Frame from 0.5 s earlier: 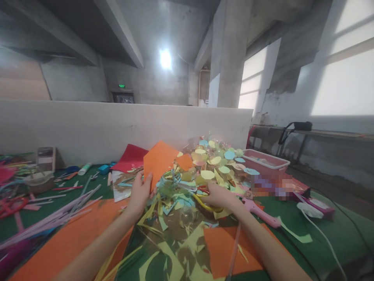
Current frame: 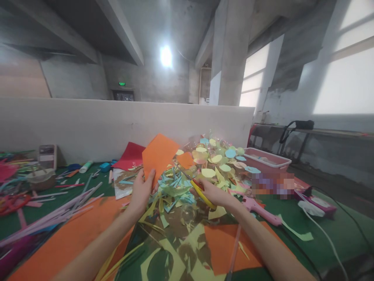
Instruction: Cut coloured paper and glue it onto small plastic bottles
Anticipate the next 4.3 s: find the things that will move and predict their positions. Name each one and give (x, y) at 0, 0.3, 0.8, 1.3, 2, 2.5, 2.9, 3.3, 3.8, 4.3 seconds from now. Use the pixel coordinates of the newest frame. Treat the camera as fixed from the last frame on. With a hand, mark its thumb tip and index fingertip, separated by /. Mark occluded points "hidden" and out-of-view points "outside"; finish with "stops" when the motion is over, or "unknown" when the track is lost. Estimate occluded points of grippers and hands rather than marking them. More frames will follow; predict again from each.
folded orange paper: (158, 156) (160, 153) (163, 153) (171, 156) (171, 156) (171, 157) (176, 159) (181, 161) (185, 166) (177, 177)
left hand: (157, 168)/(154, 173) (157, 168)/(154, 171) (160, 168)/(157, 172) (167, 172)/(163, 174) (166, 172)/(162, 174) (167, 172)/(163, 174) (172, 174)/(168, 176) (176, 177)/(173, 182) (180, 181)/(177, 185) (178, 179)/(174, 183)
right hand: (188, 193)/(195, 191) (188, 192)/(196, 193) (187, 194)/(197, 196) (187, 196)/(196, 198) (187, 195)/(196, 198) (187, 194)/(197, 197) (185, 192)/(197, 197) (186, 194)/(196, 198) (185, 195)/(195, 197) (186, 188)/(198, 199)

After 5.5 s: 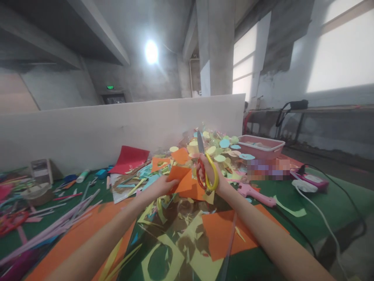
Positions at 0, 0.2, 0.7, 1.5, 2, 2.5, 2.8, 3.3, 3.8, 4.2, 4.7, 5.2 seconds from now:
yellow and red handled scissors: (205, 162) (206, 160) (207, 160) (202, 166) (203, 166) (204, 166) (206, 165) (212, 160) (213, 157) (211, 156) (197, 180) (195, 192)
folded orange paper: (185, 183) (189, 186) (179, 175) (80, 218) (87, 215) (95, 212) (100, 209) stops
orange paper sheet: (230, 232) (230, 232) (230, 232) (230, 232) (230, 232) (230, 232) (230, 232) (234, 229) (216, 209) (188, 187) (152, 164) (158, 160)
left hand: (180, 179)/(175, 187) (186, 181)/(185, 182) (177, 176)/(172, 164) (88, 210)/(76, 209) unknown
right hand: (198, 153)/(198, 168) (200, 152)/(199, 166) (201, 153)/(199, 166) (199, 156)/(199, 169) (199, 156)/(199, 169) (200, 156)/(200, 168) (198, 156)/(201, 168) (200, 153)/(201, 164) (201, 153)/(202, 164) (201, 154)/(204, 164) (196, 175)/(201, 177) (193, 177)/(191, 173)

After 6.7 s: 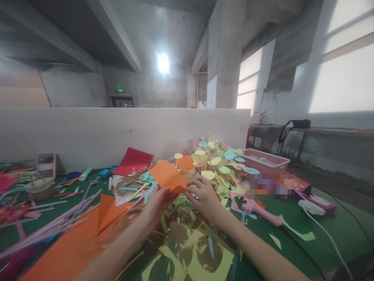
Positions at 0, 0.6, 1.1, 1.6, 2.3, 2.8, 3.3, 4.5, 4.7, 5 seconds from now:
orange paper sheet: (169, 177) (170, 178) (171, 177) (170, 175) (178, 170) (177, 171) (171, 177) (168, 175) (166, 174) (159, 173)
left hand: (173, 187)/(171, 180) (179, 185)/(176, 179) (181, 189)/(177, 185) (181, 188)/(177, 184) (182, 189)/(179, 189) (182, 189)/(178, 193) (184, 193)/(181, 198) (185, 188)/(182, 195) (184, 187)/(181, 194) (176, 185)/(173, 192)
right hand: (185, 191)/(183, 195) (188, 187)/(186, 188) (187, 189)/(186, 186) (187, 188)/(186, 188) (194, 180)/(194, 183) (194, 180)/(194, 183) (194, 180)/(194, 182) (188, 183)/(187, 184) (197, 173)/(197, 179) (215, 161)/(213, 167)

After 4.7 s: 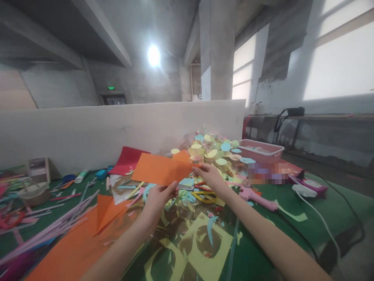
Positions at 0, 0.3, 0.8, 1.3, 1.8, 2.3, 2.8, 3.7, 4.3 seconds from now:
yellow and red handled scissors: (200, 193) (200, 193) (200, 193) (200, 193) (200, 193) (198, 191) (198, 178) (196, 185) (189, 186)
orange paper sheet: (161, 170) (154, 170) (161, 168) (171, 163) (160, 175) (167, 166) (153, 164) (152, 160) (164, 157)
left hand: (180, 182)/(178, 189) (172, 180)/(170, 187) (177, 183)/(173, 193) (172, 178)/(170, 182) (163, 177)/(156, 176) (163, 177)/(160, 176) (153, 173)/(150, 178) (151, 172)/(148, 175) (159, 173)/(156, 175)
right hand: (193, 167)/(193, 172) (210, 154)/(209, 159) (190, 173)/(187, 174) (187, 182)/(191, 190) (194, 180)/(195, 184) (202, 193)/(202, 189) (192, 181)/(198, 180) (185, 190)/(195, 191) (183, 195)/(196, 196)

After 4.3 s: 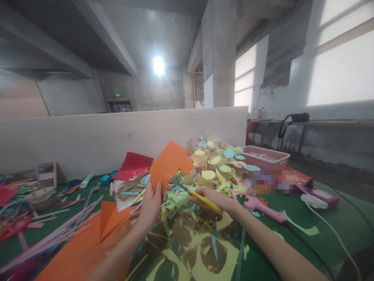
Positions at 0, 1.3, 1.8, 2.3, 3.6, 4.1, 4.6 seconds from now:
yellow and red handled scissors: (195, 194) (193, 194) (194, 194) (193, 193) (202, 186) stops
orange paper sheet: (169, 163) (171, 165) (172, 173) (180, 170) (200, 206) stops
small orange paper piece: hidden hidden hidden (170, 185) (156, 177) (107, 215) (107, 218)
left hand: (164, 180)/(161, 182) (169, 182)/(166, 185) (174, 183)/(170, 186) (180, 187)/(176, 191) (159, 184)/(156, 186) (105, 223)/(110, 218) (106, 223)/(107, 215)
right hand: (187, 203)/(201, 204) (187, 203)/(201, 205) (187, 202)/(200, 205) (187, 202)/(197, 205) (192, 189)/(199, 200) stops

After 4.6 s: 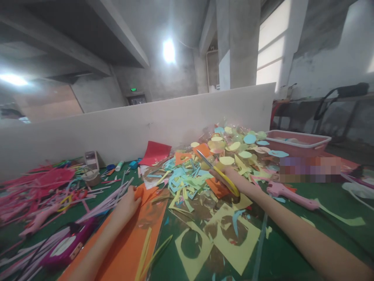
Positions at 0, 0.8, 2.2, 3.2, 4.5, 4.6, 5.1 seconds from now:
yellow and red handled scissors: (218, 171) (219, 172) (228, 156) (222, 189) stops
orange paper sheet: (218, 187) (218, 187) (201, 158) (197, 159) (195, 169) stops
left hand: (138, 197)/(138, 191) (145, 189)/(141, 184) (196, 155)/(194, 154) (200, 169)/(199, 164) (200, 172)/(197, 168) stops
right hand: (209, 173)/(219, 184) (209, 174)/(219, 183) (220, 155)/(225, 165) (208, 171)/(205, 171) (207, 170)/(209, 171) (207, 170)/(209, 170) (207, 170)/(206, 174)

